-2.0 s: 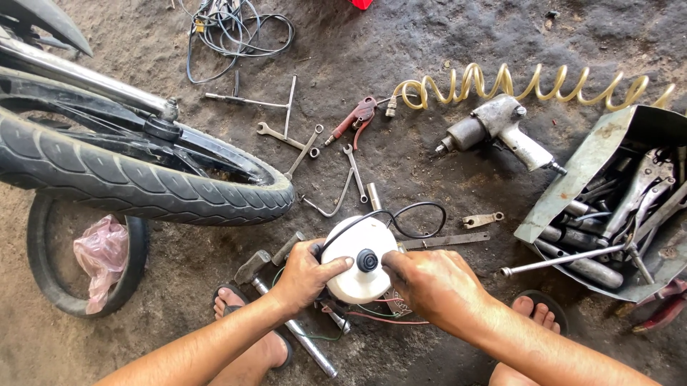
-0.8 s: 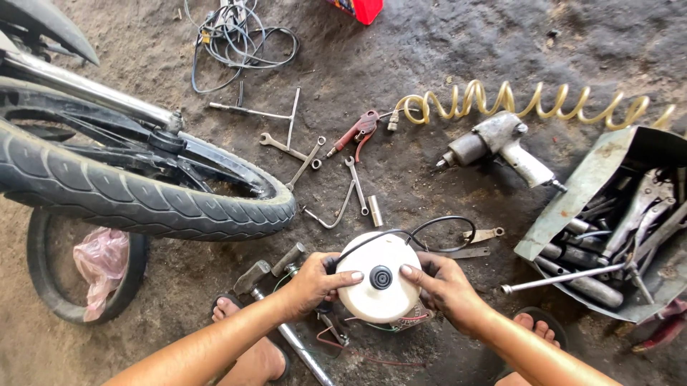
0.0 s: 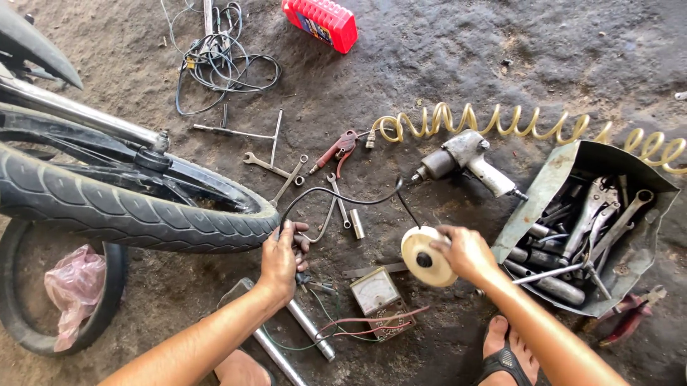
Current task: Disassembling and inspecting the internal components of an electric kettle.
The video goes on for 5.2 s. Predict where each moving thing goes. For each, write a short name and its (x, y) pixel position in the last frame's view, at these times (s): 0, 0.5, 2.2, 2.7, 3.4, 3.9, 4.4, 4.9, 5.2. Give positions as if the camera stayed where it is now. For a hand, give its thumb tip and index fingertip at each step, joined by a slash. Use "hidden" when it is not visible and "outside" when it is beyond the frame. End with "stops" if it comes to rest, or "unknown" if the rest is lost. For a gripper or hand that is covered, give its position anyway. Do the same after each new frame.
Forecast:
round white kettle power base with black cord: (428, 256) (433, 224) stops
cream electric kettle with steel band: hidden hidden outside outside (381, 312) (350, 277) (337, 268) (334, 254) (339, 261)
left hand: (289, 223)/(305, 230) (314, 221)/(332, 235) unknown
right hand: (430, 243)/(437, 231) (352, 313)/(353, 292) outside outside (435, 355)/(348, 256) (399, 310)/(325, 226) (386, 293)/(313, 199) (368, 267)/(316, 169) (364, 238)/(329, 167)

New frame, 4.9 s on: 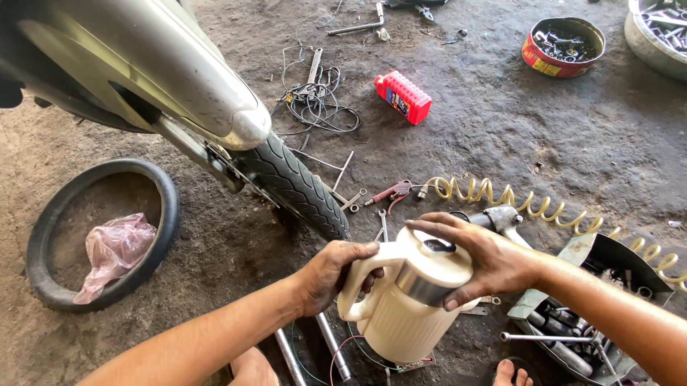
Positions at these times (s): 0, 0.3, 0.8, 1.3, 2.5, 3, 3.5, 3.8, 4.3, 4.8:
cream electric kettle with steel band: (413, 297) (416, 304) (441, 291) (448, 324) (379, 354) (381, 356) (384, 357) (386, 358) (384, 351) (385, 349)
left hand: (374, 246)/(379, 270) (375, 224)/(385, 254) (387, 214)/(399, 199) (380, 243)/(397, 235) (336, 296)/(330, 309) stops
right hand: (448, 315)/(408, 222) (457, 290)/(414, 222) (468, 207)/(443, 218) (443, 242)/(414, 262) (391, 299)/(377, 322) (391, 302)/(372, 320) (391, 297)/(378, 321) (390, 298)/(381, 321) (389, 292)/(380, 316) (390, 292)/(380, 313)

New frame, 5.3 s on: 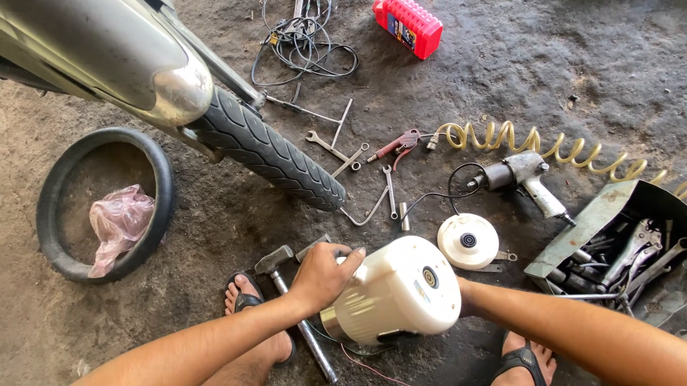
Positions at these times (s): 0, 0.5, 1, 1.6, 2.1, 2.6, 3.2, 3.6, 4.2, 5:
cream electric kettle with steel band: (392, 293) (369, 282) (377, 302) (399, 286) (397, 279) (397, 267) (396, 252) (397, 246) stops
left hand: (362, 250)/(358, 267) (359, 248)/(353, 264) (370, 240)/(371, 269) (364, 235)/(388, 226) (387, 234)/(395, 204) (391, 218)/(400, 199) (390, 190)/(395, 179) (386, 187)/(392, 177) (392, 192)/(388, 175) (395, 197)/(391, 180)
right hand: (412, 264)/(401, 278) (424, 241)/(404, 244) (414, 263)/(405, 245) (446, 233)/(428, 251) (431, 233)/(429, 234) (420, 253)/(414, 223) (403, 282)/(393, 224) (404, 266)/(403, 220) (398, 261)/(395, 220) (397, 259)/(408, 224)

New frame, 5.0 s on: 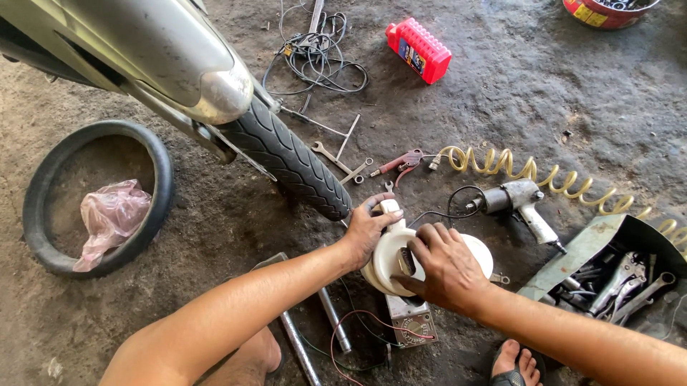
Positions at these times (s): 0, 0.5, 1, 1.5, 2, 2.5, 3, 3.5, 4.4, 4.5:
cream electric kettle with steel band: (400, 261) (402, 257) (420, 247) (421, 243) (423, 238) (420, 231) stops
left hand: (399, 214)/(395, 196) (403, 214)/(392, 196) (386, 246)/(385, 228) (390, 262)/(393, 242) (407, 271)/(399, 256) (418, 258)/(415, 267) (430, 260)/(423, 270) (437, 272)/(429, 263) (443, 282)/(433, 259) (443, 282)/(434, 259)
right hand: (398, 277)/(412, 244) (413, 265)/(428, 246) (442, 258)/(427, 230) (446, 253)/(429, 232) (449, 246)/(435, 228) (441, 237)/(439, 212) (432, 237)/(445, 212) (435, 243)/(447, 217) (434, 239)/(446, 209) (434, 239)/(447, 209)

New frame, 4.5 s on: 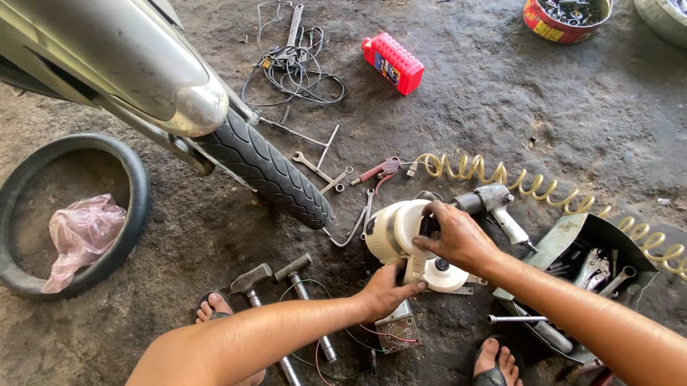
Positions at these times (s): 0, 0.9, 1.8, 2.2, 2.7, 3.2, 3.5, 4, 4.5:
left hand: (426, 284)/(416, 263) (436, 310)/(420, 277) (439, 308)/(422, 272) (441, 304)/(424, 276) (441, 310)/(424, 282) (452, 306)/(432, 281) (454, 308)/(436, 283) (455, 311)/(434, 289) (450, 313)/(435, 292)
right hand: (416, 242)/(427, 213) (426, 259)/(433, 209) (427, 259)/(432, 227) (429, 257)/(431, 226) (431, 261)/(433, 229) (444, 243)/(457, 228) (452, 240)/(462, 229) (451, 242)/(465, 234) (450, 261)/(461, 233)

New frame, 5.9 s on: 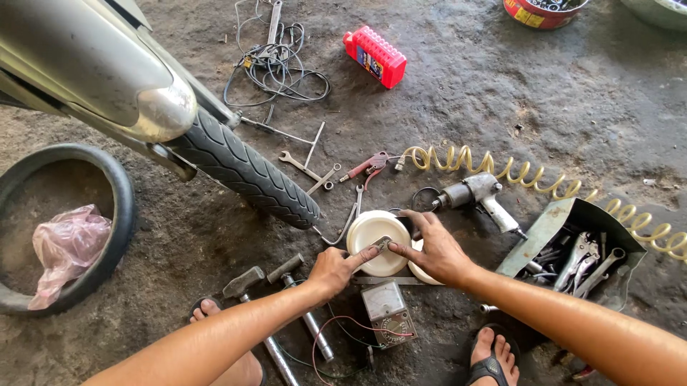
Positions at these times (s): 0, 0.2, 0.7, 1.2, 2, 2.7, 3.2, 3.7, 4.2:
cream electric kettle with steel band: (379, 242) (380, 243) (379, 244) (381, 253) (372, 295) (385, 260) (393, 262) stops
left hand: (376, 253)/(353, 277) (375, 252)/(355, 272) (371, 253)/(352, 278) (372, 263)/(353, 287) (337, 279)/(328, 298) (362, 257)/(347, 266) (376, 297)/(389, 232) (387, 278)/(381, 233) (375, 269)/(367, 249)
right hand: (391, 247)/(405, 209) (389, 243)/(400, 219) (401, 226)/(408, 211) (408, 232)/(403, 232) (391, 343)/(375, 247) (399, 295)/(382, 225) (399, 285)/(380, 227) (399, 252)/(382, 230) (397, 248)/(384, 229)

